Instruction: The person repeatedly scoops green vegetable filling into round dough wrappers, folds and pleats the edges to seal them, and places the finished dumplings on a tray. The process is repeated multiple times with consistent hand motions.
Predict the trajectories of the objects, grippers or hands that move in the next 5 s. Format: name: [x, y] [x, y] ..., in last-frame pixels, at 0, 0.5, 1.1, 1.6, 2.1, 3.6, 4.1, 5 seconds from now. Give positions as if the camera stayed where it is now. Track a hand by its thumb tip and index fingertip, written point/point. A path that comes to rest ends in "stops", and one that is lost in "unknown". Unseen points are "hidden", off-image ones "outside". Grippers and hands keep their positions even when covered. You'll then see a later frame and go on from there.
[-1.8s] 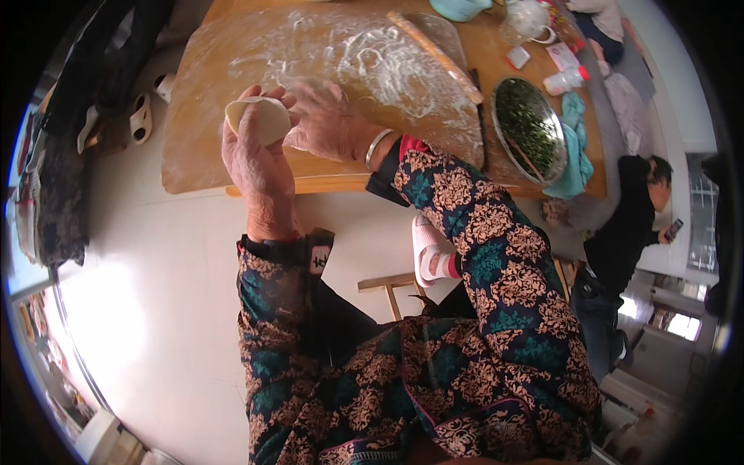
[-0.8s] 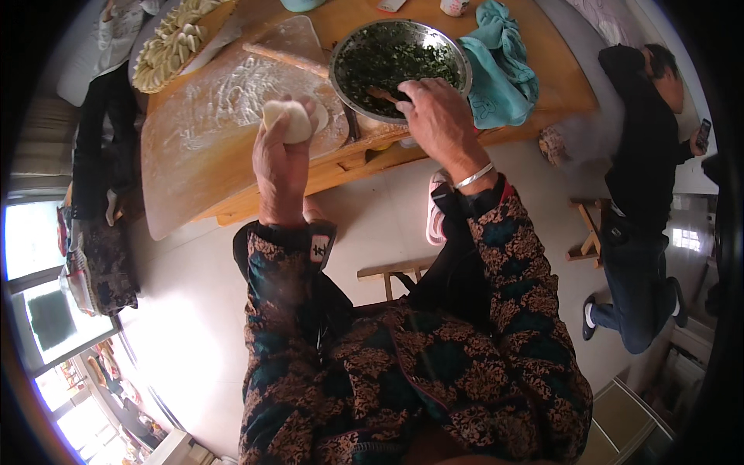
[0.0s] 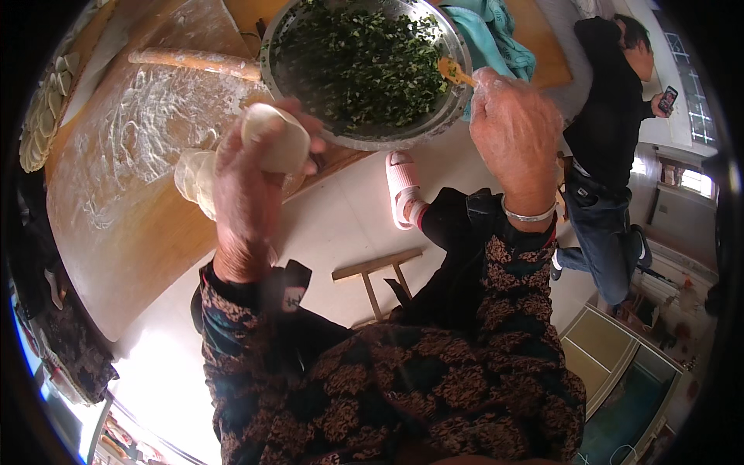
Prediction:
round dough dumpling wrapper: [277, 138] [319, 157] [323, 164] [309, 177] [315, 174] [318, 77] [330, 92] [282, 77]
small wooden filling spatula: [463, 77] [424, 85] [396, 106] [424, 87] [389, 125] [359, 96] [399, 98] [358, 105]
left hand: [269, 118]/[293, 104] [319, 136]/[338, 129] [323, 145]/[343, 134] [306, 159]/[331, 146] [315, 162]/[339, 146] [230, 65]/[318, 35] [243, 71]/[330, 50] [201, 77]/[282, 33]
right hand: [483, 88]/[486, 88] [449, 96]/[447, 94] [424, 103]/[418, 94] [462, 97]/[456, 87] [415, 121]/[413, 119] [401, 136]/[391, 110] [439, 133]/[435, 103] [413, 146]/[391, 116]

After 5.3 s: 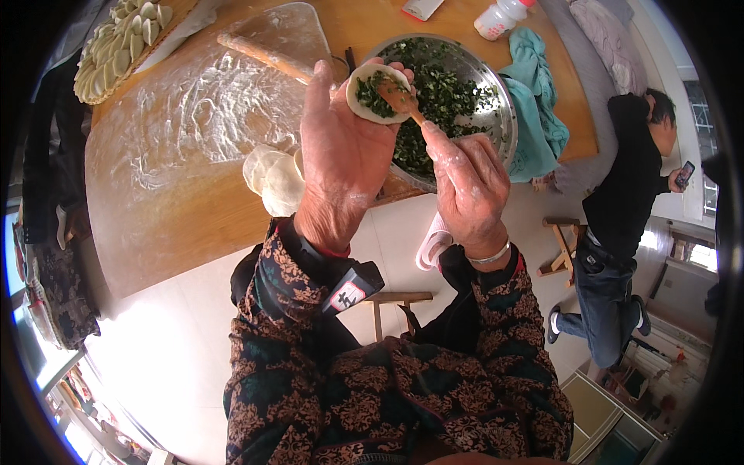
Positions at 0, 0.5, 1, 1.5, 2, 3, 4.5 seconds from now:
round dough dumpling wrapper: [379, 93] [330, 104] [376, 131] [411, 158] [414, 166] [422, 157] [411, 146]
small wooden filling spatula: [412, 110] [438, 127] [450, 197] stops
left hand: [319, 71]/[383, 62] [269, 76]/[333, 68] [295, 84]/[392, 93] [432, 194]/[433, 128] [433, 193]/[437, 132] [424, 169]/[437, 121] [415, 148]/[420, 107]
right hand: [443, 149]/[434, 122] [467, 142]/[463, 130] [426, 180]/[424, 154] [424, 167]/[429, 160] [424, 176]/[440, 139] [462, 170]/[470, 143] [431, 149]/[438, 125]

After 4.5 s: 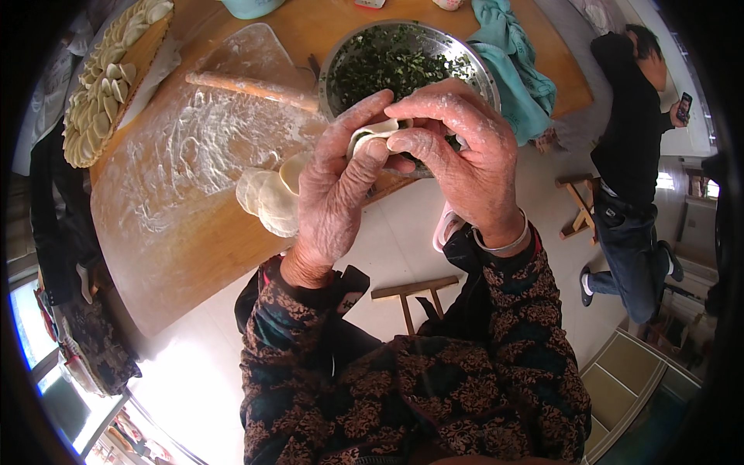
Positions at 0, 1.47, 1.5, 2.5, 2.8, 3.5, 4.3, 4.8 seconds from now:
round dough dumpling wrapper: [377, 137] [406, 144] [405, 142] [377, 150] [380, 142] [392, 140] [283, 157] [236, 169]
left hand: [379, 139]/[381, 97] [412, 147]/[418, 122] [410, 144]/[417, 121] [394, 145]/[398, 110] [399, 141]/[400, 111] [397, 150]/[395, 111] [306, 171]/[287, 118] [262, 169]/[252, 123]
right hand: [397, 135]/[396, 110] [393, 140]/[390, 113] [393, 139]/[391, 110] [369, 149]/[365, 141] [374, 149]/[369, 138] [377, 143]/[367, 125] [313, 164]/[297, 127] [247, 157]/[228, 151]

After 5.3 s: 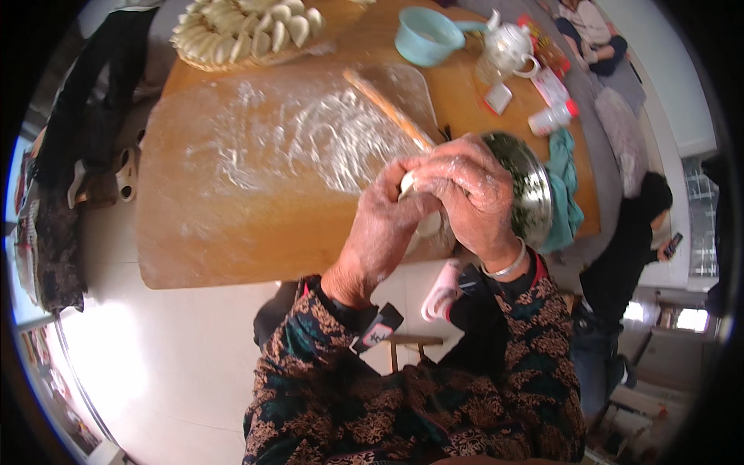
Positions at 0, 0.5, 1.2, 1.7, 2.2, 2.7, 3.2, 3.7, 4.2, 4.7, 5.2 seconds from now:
round dough dumpling wrapper: [409, 183] [369, 82] hidden hidden hidden hidden hidden hidden hidden hidden hidden
round dough dumpling wrapper: [429, 223] [429, 223] [429, 223] [429, 223] [422, 213] [415, 161] [433, 179] [422, 184] [435, 197] [433, 198] [445, 172]
small wooden filling spatula: hidden hidden hidden hidden hidden hidden hidden [493, 215] [499, 212] [479, 198] [501, 194]
left hand: [436, 199]/[434, 167] [332, 136]/[357, 108] [229, 149]/[262, 113] [268, 129]/[291, 103] [360, 139]/[380, 128] [409, 149]/[429, 139] [411, 145]/[432, 145] [419, 169]/[421, 159] [431, 182]/[436, 178] [432, 186]/[437, 182] [438, 155]/[444, 151]
right hand: [423, 180]/[419, 170] [362, 92]/[361, 82] [339, 7]/[350, 10] [405, 174]/[403, 168] [429, 198]/[426, 193] [426, 159]/[423, 157] [441, 214]/[441, 213] [501, 227]/[504, 218] [511, 220]/[510, 213] [491, 201]/[485, 198] [515, 196]/[505, 193]

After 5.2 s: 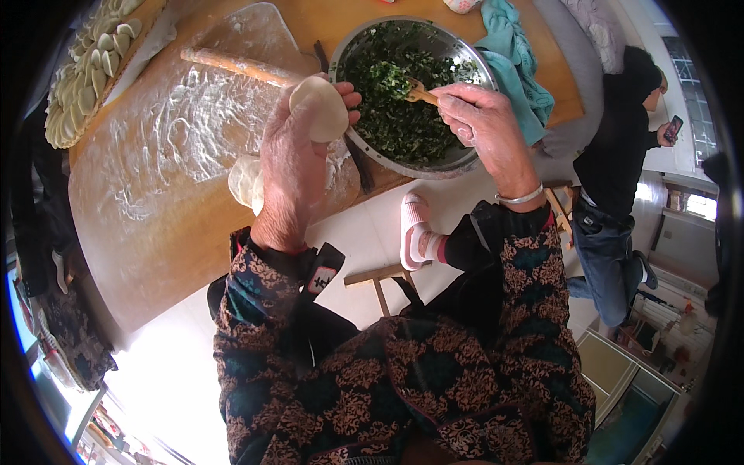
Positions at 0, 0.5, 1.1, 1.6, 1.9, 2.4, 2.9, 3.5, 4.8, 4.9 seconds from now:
round dough dumpling wrapper: [319, 109] [340, 96] [368, 90] [343, 93] [351, 95] [342, 94] [337, 99] [283, 120] [323, 101] [322, 99]
small wooden filling spatula: [428, 98] [439, 96] [394, 95] [375, 106] [375, 104] [376, 95] [381, 105] [384, 106] [362, 101] [352, 106]
left hand: [309, 91]/[326, 79] [319, 78]/[336, 68] [306, 64]/[367, 57] [283, 73]/[343, 65] [283, 73]/[350, 65] [296, 77]/[339, 63] [300, 84]/[330, 66] [240, 106]/[277, 89] [264, 78]/[326, 64] [263, 78]/[323, 64]
right hand: [442, 96]/[430, 96] [458, 97]/[444, 95] [418, 126]/[411, 99] [406, 138]/[391, 107] [411, 135]/[388, 105] [404, 124]/[394, 99] [408, 124]/[399, 104] [403, 114]/[400, 107] [390, 123]/[378, 100] [384, 137]/[363, 109]

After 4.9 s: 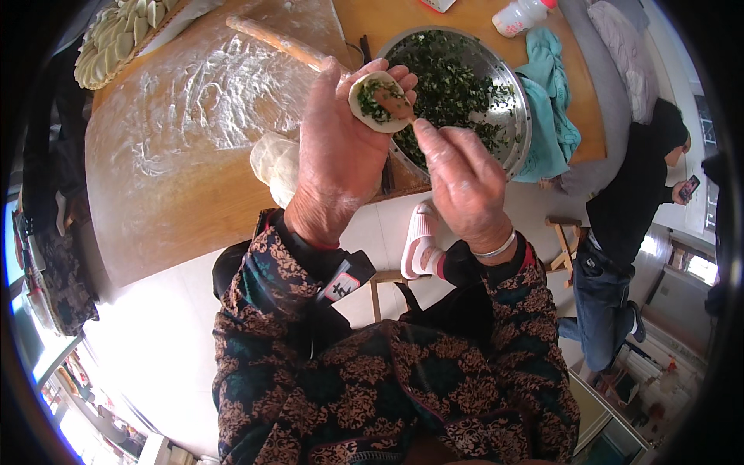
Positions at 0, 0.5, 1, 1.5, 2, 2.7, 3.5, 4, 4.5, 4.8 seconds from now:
round dough dumpling wrapper: [381, 101] [374, 96] [359, 85] [383, 94] [425, 128] [445, 158] [451, 139] [446, 132] [441, 130] [435, 131]
small wooden filling spatula: [408, 114] [410, 116] [428, 120] [423, 138] [423, 138] [423, 138] [423, 138] hidden hidden hidden
left hand: [322, 64]/[384, 64] [316, 60]/[377, 59] [298, 59]/[359, 52] [303, 50]/[394, 55] [436, 130]/[444, 108] [470, 180]/[470, 134] [446, 147]/[458, 106] [425, 133]/[448, 97] [428, 136]/[443, 98] [421, 136]/[439, 100]
right hand: [432, 151]/[421, 121] [434, 140]/[430, 122] [455, 141]/[446, 126] [436, 169]/[436, 149] [444, 146]/[440, 143] [466, 147]/[473, 131] [509, 154]/[526, 120] [480, 155]/[491, 141] [460, 146]/[480, 122] [454, 144]/[470, 125]

